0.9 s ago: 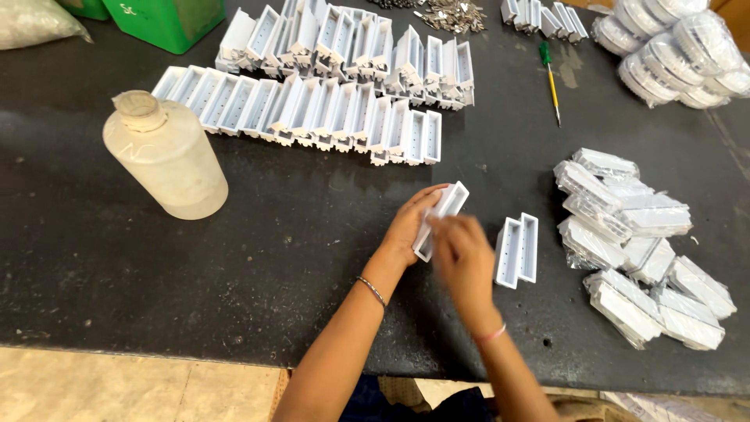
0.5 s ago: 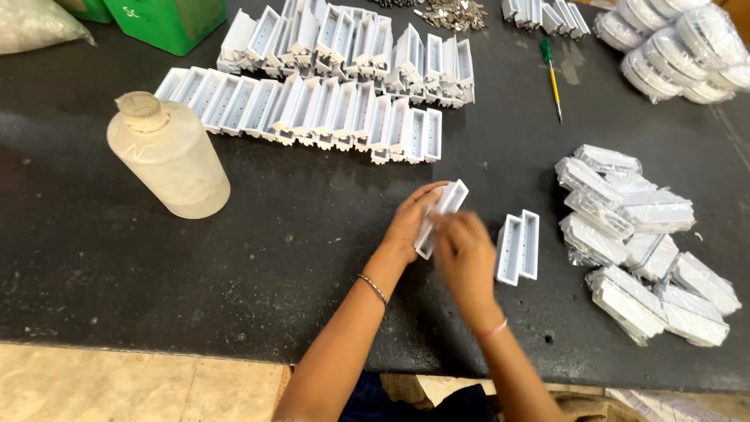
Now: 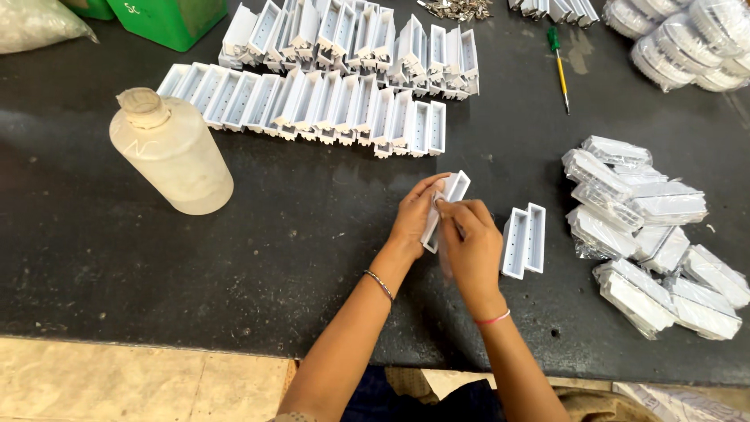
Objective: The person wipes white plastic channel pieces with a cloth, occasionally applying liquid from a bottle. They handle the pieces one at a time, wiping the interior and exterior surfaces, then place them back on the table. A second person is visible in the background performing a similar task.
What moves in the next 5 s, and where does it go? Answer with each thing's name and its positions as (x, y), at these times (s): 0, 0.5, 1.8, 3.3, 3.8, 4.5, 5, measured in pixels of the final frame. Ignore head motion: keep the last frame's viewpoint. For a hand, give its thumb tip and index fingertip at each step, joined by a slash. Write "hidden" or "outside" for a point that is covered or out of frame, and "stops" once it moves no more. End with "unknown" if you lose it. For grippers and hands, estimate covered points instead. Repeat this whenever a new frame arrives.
white plastic channel piece: (445, 211) (445, 211) (434, 200) (438, 198) (433, 200) (438, 209) (436, 211)
small grey wiping cloth: (445, 240) (446, 239) (471, 246) (463, 251) (441, 257) (470, 216) (452, 244)
left hand: (440, 182)/(449, 177) (439, 183)/(449, 177) (427, 171)/(443, 165) (427, 169)/(441, 163) (420, 170)/(435, 165) (430, 179)/(446, 176) (430, 180)/(432, 170)
right hand: (443, 217)/(440, 205) (444, 215)/(441, 203) (477, 224)/(477, 210) (467, 220)/(471, 210) (441, 232)/(433, 216) (473, 186)/(465, 172) (454, 212)/(446, 194)

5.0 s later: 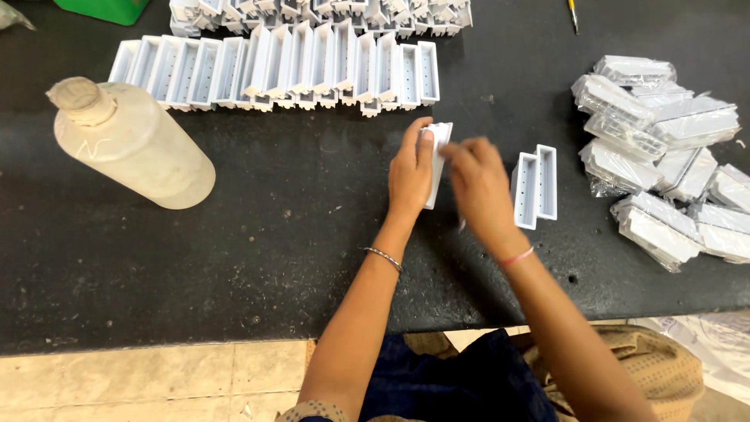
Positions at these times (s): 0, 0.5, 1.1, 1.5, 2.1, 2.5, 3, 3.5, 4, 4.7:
white plastic channel piece: (436, 165) (416, 155) (405, 154) (406, 162) (399, 156) (411, 160) (419, 161) (430, 174) stops
small grey wiping cloth: (457, 199) (454, 261) (449, 247) (455, 204) (431, 242) (454, 236) (457, 235) (444, 220) (449, 211) (449, 224)
left hand: (426, 133)/(428, 121) (399, 131)/(418, 131) (409, 134)/(433, 123) (410, 145)/(430, 137) (409, 136)/(427, 126) (413, 134)/(434, 130) (402, 131)/(422, 141) (430, 135)/(437, 132) stops
right hand: (455, 165)/(445, 146) (453, 233)/(442, 221) (453, 221)/(447, 207) (469, 177)/(470, 160) (430, 216)/(419, 203) (465, 208)/(464, 197) (467, 209)/(465, 196) (435, 189)/(433, 174) (443, 184)/(441, 171) (444, 191)/(441, 177)

